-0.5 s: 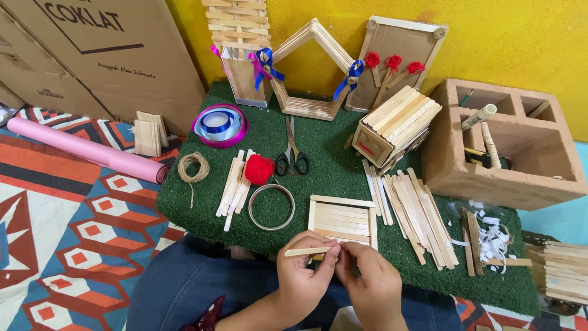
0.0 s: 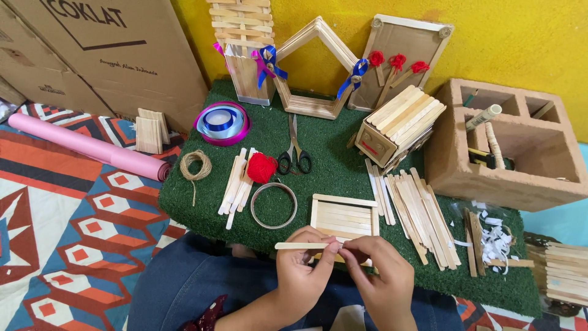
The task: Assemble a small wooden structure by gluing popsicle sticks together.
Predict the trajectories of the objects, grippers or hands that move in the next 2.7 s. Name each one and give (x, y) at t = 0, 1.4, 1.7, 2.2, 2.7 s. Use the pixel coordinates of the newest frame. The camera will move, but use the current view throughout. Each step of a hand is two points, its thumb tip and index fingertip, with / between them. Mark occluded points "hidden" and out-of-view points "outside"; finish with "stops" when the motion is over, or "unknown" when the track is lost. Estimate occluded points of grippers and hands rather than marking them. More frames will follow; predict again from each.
wooden popsicle stick: (304, 246) (315, 252) (282, 222) (312, 213) hidden
left hand: (335, 243)/(336, 244) (339, 249)/(341, 254) (307, 224)/(318, 225) (299, 212)/(309, 198) (311, 209)/(320, 188)
right hand: (343, 249)/(344, 249) (365, 251)/(361, 254) (498, 246)/(492, 235) (510, 245)/(509, 236) (384, 239)/(386, 223)

